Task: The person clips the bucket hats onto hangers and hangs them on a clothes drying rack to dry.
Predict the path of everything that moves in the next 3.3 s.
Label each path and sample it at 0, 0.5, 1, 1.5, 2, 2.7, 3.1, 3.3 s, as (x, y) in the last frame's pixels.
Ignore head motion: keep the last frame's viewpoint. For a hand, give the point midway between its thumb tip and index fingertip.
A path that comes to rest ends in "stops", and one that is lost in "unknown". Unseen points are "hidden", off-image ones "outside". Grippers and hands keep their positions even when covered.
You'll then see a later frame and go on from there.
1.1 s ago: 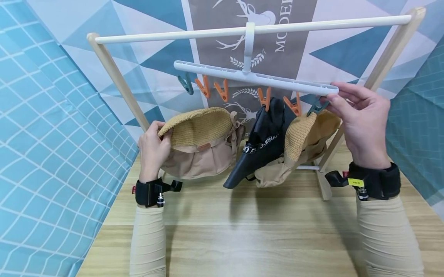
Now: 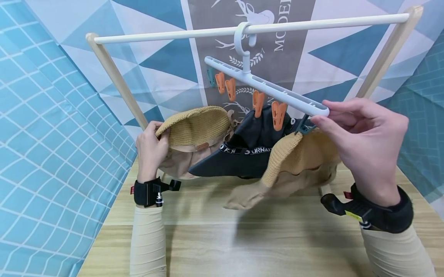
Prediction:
pale blue clip hanger with orange and green pegs: (248, 78) (247, 78) (242, 75) (240, 72) (238, 71) stops
pinkish-beige bucket hat with woven straw brim: (196, 142) (195, 141) (195, 142) (194, 142) (199, 139) (204, 130) stops
left hand: (160, 127) (161, 127) (161, 126) (158, 125) (163, 122) (172, 108) stops
right hand: (320, 109) (310, 118) (293, 129) (288, 126) (286, 124) (294, 105) (283, 68) (277, 60)

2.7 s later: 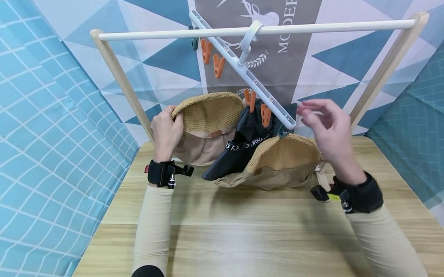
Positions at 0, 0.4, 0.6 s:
right hand: (299, 106) (288, 69) (282, 61)

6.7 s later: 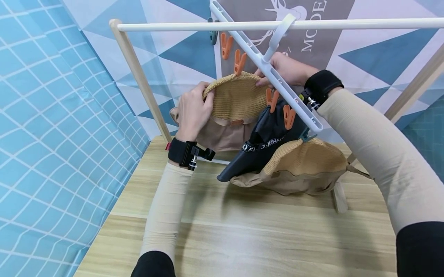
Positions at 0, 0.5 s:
left hand: (208, 86) (216, 81)

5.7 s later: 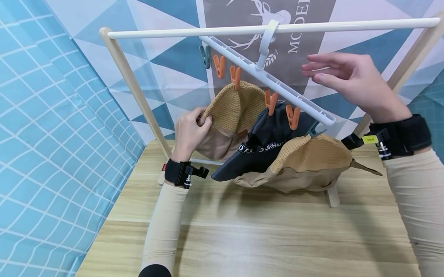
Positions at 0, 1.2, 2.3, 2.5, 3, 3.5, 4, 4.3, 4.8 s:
pale blue clip hanger with orange and green pegs: (259, 74) (259, 73) (241, 75) (238, 77) (234, 77) (232, 78) (244, 79) (247, 79) (243, 79)
pinkish-beige bucket hat with woven straw brim: (229, 123) (229, 124) (219, 127) (218, 130) (218, 133) (219, 137) (225, 140) (228, 141) (222, 138)
left hand: (205, 113) (203, 117) (193, 124) (194, 128) (195, 135) (199, 147) (208, 152) (211, 153) (206, 151)
right hand: (311, 67) (325, 114) (309, 104) (315, 91) (316, 77) (310, 69) (325, 68) (328, 68) (323, 81)

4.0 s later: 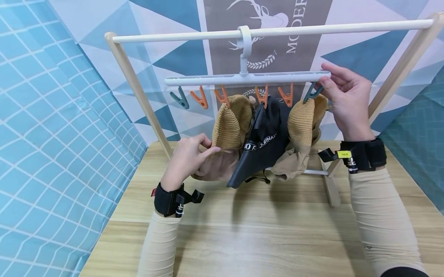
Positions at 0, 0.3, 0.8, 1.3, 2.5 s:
right hand: (321, 68) (324, 68) (320, 81) (391, 104) (372, 108)

